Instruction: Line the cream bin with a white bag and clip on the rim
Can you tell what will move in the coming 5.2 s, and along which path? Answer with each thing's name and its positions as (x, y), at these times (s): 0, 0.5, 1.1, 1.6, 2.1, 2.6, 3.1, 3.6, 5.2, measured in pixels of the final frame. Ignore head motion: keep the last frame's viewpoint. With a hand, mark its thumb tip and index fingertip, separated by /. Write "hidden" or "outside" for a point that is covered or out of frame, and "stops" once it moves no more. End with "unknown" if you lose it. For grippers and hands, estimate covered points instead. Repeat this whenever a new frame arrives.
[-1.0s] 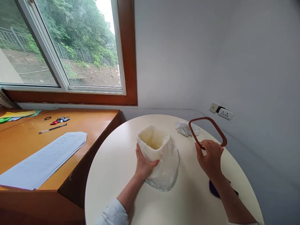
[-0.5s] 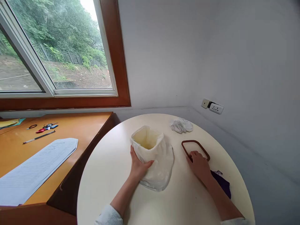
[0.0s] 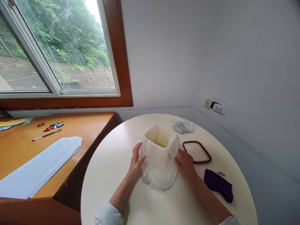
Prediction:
white plastic bag: (160, 161) (162, 160) (161, 144) (165, 136) (165, 129) (164, 119) (155, 122) (125, 109) (104, 155)
right hand: (177, 157)/(177, 150) (181, 150)/(180, 145) (184, 129)/(185, 127) (200, 128)/(203, 124) (215, 125)/(220, 121) (215, 114)/(213, 114) (159, 92)/(151, 90) (146, 141)/(149, 108) (158, 108)/(156, 103)

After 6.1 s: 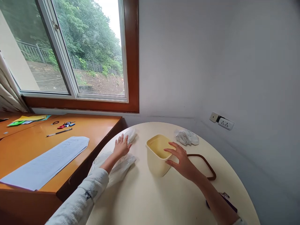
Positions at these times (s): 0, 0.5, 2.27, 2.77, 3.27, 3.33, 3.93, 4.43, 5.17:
cream plastic bin: (160, 155) (160, 155) (163, 151) (164, 152) (163, 150) (163, 150) (163, 151) (162, 150) (158, 149)
left hand: (132, 143)/(128, 135) (145, 149)/(142, 143) (151, 157)/(148, 148) (158, 166)/(149, 149) (161, 168)/(149, 148) (161, 168)/(149, 148) (161, 170)/(148, 148) (161, 167)/(148, 147) (158, 165)/(146, 145)
right hand: (167, 160)/(164, 151) (175, 152)/(177, 141) (170, 164)/(169, 158) (171, 165)/(169, 158) (171, 165)/(169, 158) (171, 165)/(169, 158) (171, 165)/(170, 159) (171, 165)/(169, 157) (170, 163)/(169, 157)

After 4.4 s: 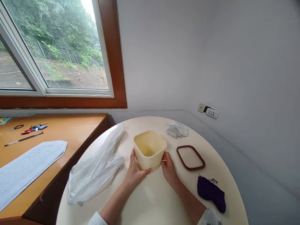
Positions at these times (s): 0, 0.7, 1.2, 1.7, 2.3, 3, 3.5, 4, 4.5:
cream plastic bin: (150, 151) (147, 151) (142, 153) (140, 152) (137, 149) (140, 143) stops
crumpled white plastic bag: (177, 130) (177, 130) (177, 130) (173, 131) (175, 126) (183, 134) (180, 173) (156, 175) (158, 179)
left hand: (151, 168)/(135, 147) (148, 166)/(133, 145) (146, 167)/(132, 146) (145, 166)/(131, 147) (140, 162)/(131, 151) (152, 179)/(154, 164) (150, 170)/(151, 161) (145, 163)/(149, 164) (152, 172)/(154, 168)
right hand: (162, 162)/(160, 154) (161, 160)/(159, 154) (166, 146)/(164, 142) (169, 129)/(169, 123) (177, 112)/(178, 112) (187, 117)/(186, 117) (181, 149)/(178, 152) (161, 156)/(153, 161) (168, 162)/(164, 162)

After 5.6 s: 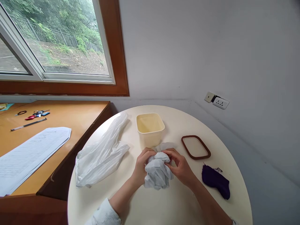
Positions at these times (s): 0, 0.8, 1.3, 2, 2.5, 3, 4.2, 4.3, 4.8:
crumpled white plastic bag: (158, 168) (163, 166) (160, 164) (158, 164) (161, 165) (162, 164) (157, 164) (157, 163) (157, 161)
left hand: (159, 164)/(158, 159) (159, 171)/(161, 163) (154, 169)/(157, 163) (153, 167)/(156, 163) (156, 169)/(161, 165) (160, 168)/(163, 162) (153, 161)/(157, 158) (153, 160)/(157, 154) (153, 161)/(155, 153)
right hand: (164, 162)/(161, 154) (168, 163)/(174, 167) (167, 170)/(168, 170) (164, 171)/(167, 174) (168, 165)/(172, 172) (170, 168)/(172, 172) (164, 167)/(159, 158) (165, 166)/(160, 155) (164, 165)/(164, 155)

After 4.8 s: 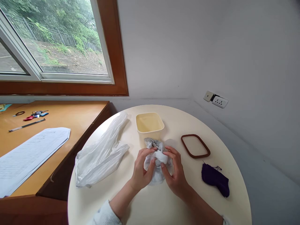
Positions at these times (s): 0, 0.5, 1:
left hand: (153, 160)/(155, 152) (152, 159)/(154, 150) (150, 154)/(151, 146)
right hand: (164, 164)/(163, 155) (165, 167)/(160, 162) (168, 164)/(167, 155)

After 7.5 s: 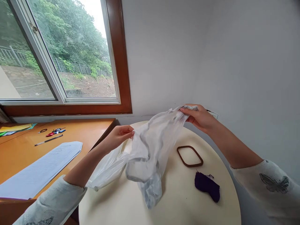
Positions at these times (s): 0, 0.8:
left hand: (137, 134)/(136, 137) (142, 136)/(146, 130)
right hand: (182, 108)/(180, 111) (169, 107)/(172, 112)

